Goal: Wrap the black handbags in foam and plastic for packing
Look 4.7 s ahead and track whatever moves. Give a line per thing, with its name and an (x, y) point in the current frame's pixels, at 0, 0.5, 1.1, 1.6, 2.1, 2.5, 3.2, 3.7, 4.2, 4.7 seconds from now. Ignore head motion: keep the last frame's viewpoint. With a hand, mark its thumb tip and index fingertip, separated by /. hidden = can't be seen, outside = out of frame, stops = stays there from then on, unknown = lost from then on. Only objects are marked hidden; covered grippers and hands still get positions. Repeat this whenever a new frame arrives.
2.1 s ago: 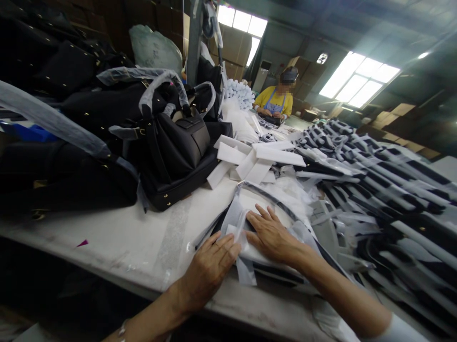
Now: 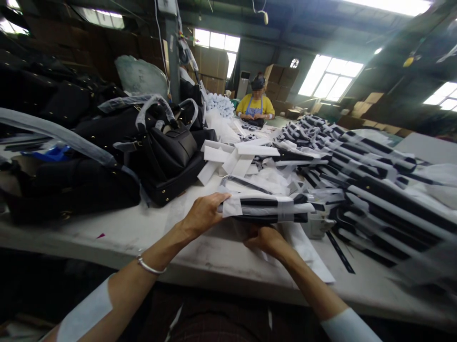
foam-wrapped black handbag: (266, 207) (267, 201) (255, 215) (249, 212) (249, 213) (251, 214) stops
clear plastic strip: (232, 207) (235, 198) (231, 238) (215, 265) (213, 265) (214, 268) (215, 270) (214, 272) (215, 271) (217, 268)
left hand: (226, 210)/(231, 196) (227, 207)/(233, 189) (223, 224)/(233, 217) (223, 230)/(231, 221) (219, 231)/(228, 223) (220, 232)/(229, 225) (216, 232)/(227, 220) (225, 232)/(230, 220) (220, 228)/(230, 222) (222, 228)/(231, 223)

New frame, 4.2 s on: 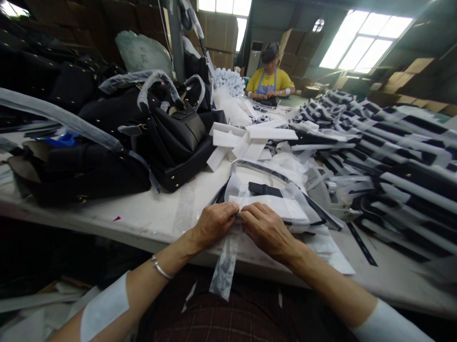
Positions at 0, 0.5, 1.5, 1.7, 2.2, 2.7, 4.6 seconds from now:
clear plastic strip: (227, 256) (229, 255) (237, 217) (243, 201) (242, 201) (246, 200) (242, 194)
left hand: (232, 215)/(242, 210) (233, 216)/(243, 211) (232, 221)/(242, 212) (239, 220)/(239, 216) (235, 203)/(236, 211) (240, 201)/(247, 204) (250, 211)/(251, 204)
right hand: (244, 224)/(241, 224) (237, 257)/(225, 260) (242, 216)/(237, 219) (243, 200)/(243, 205) (245, 193)/(246, 195) (243, 195)/(246, 196) (354, 190)/(356, 197)

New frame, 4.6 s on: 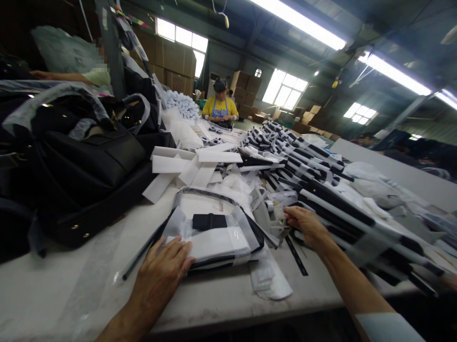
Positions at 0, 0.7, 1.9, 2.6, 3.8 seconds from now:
foam-wrapped black handbag: (211, 237) (216, 240) (223, 253) (221, 253) (219, 247)
piece of clear tape: (283, 219) hidden (186, 231) stops

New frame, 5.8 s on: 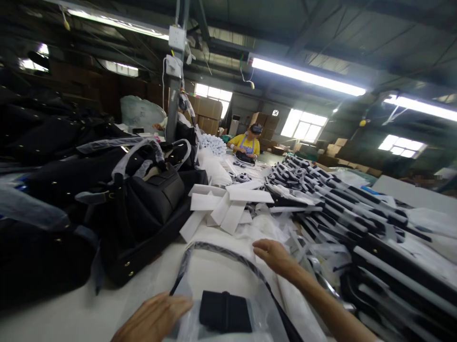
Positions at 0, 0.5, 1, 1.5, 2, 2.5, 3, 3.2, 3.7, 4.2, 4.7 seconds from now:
foam-wrapped black handbag: hidden (223, 320) (223, 320) (223, 320) (223, 320) (223, 320) (223, 320) (223, 320) (223, 320) outside (199, 312)
brown hang tag with string: hidden hidden hidden hidden (214, 234) (222, 233) (222, 260) (217, 270) (207, 268) (228, 289) (211, 281)
long white foam strip: (251, 197) (251, 197) (237, 196) (225, 195) (229, 217) stops
white foam strip: (207, 202) (207, 202) (201, 202) (196, 202) (184, 214) stops
right hand: (254, 249)/(250, 249) (244, 225)/(239, 221) (243, 225)/(241, 228) (247, 238)/(245, 234) (254, 235)/(252, 233) (229, 211)/(228, 209) (245, 215)/(237, 217) (249, 224)/(242, 225) (250, 230)/(251, 238) (192, 278)/(197, 276) (184, 273)/(185, 278)

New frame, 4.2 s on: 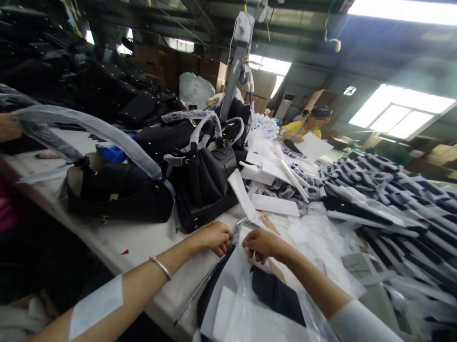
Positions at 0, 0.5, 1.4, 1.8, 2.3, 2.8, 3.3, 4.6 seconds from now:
foam-wrapped black handbag: (261, 309) (243, 275) (257, 296) (259, 296) (255, 278) (255, 278) (271, 300) (273, 281)
brown hang tag with string: (277, 272) (261, 258) (229, 231) (228, 235) (225, 225) (225, 228) (216, 234) hidden
left hand: (235, 241)/(233, 244) (233, 235)/(230, 239) (234, 220)/(228, 227) (233, 219)/(232, 225) (226, 231)/(230, 220) (228, 231)/(224, 233) (213, 234)/(208, 241) (238, 240)/(239, 238)
right hand: (242, 247)/(246, 247) (238, 241)/(237, 246) (242, 227)/(238, 225) (228, 230)/(238, 237) (229, 225)/(233, 229) (231, 232)/(231, 222) (238, 235)/(232, 234) (278, 225)/(278, 228)

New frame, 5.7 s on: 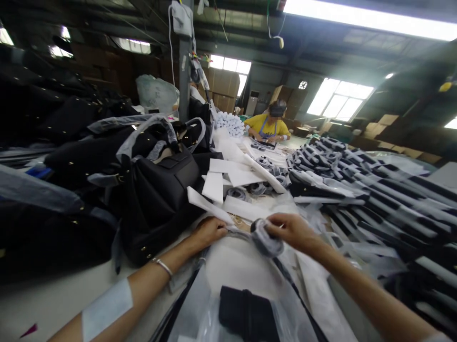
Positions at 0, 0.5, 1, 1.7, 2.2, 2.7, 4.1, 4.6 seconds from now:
foam-wrapped black handbag: (244, 318) (246, 328) stops
coiled strap in plastic: (266, 237) (234, 255) (232, 251) (234, 249) (234, 249) (233, 250) (212, 277) (212, 277)
thin tie strip: hidden hidden hidden hidden hidden (302, 266) (277, 273) (272, 263)
right hand: (268, 223)/(266, 226) (237, 239)/(236, 228) (232, 240)/(233, 230) (304, 269)/(300, 267) (283, 251)/(288, 250) (292, 248)/(298, 254) (271, 272)/(268, 262) (268, 276)/(266, 266)

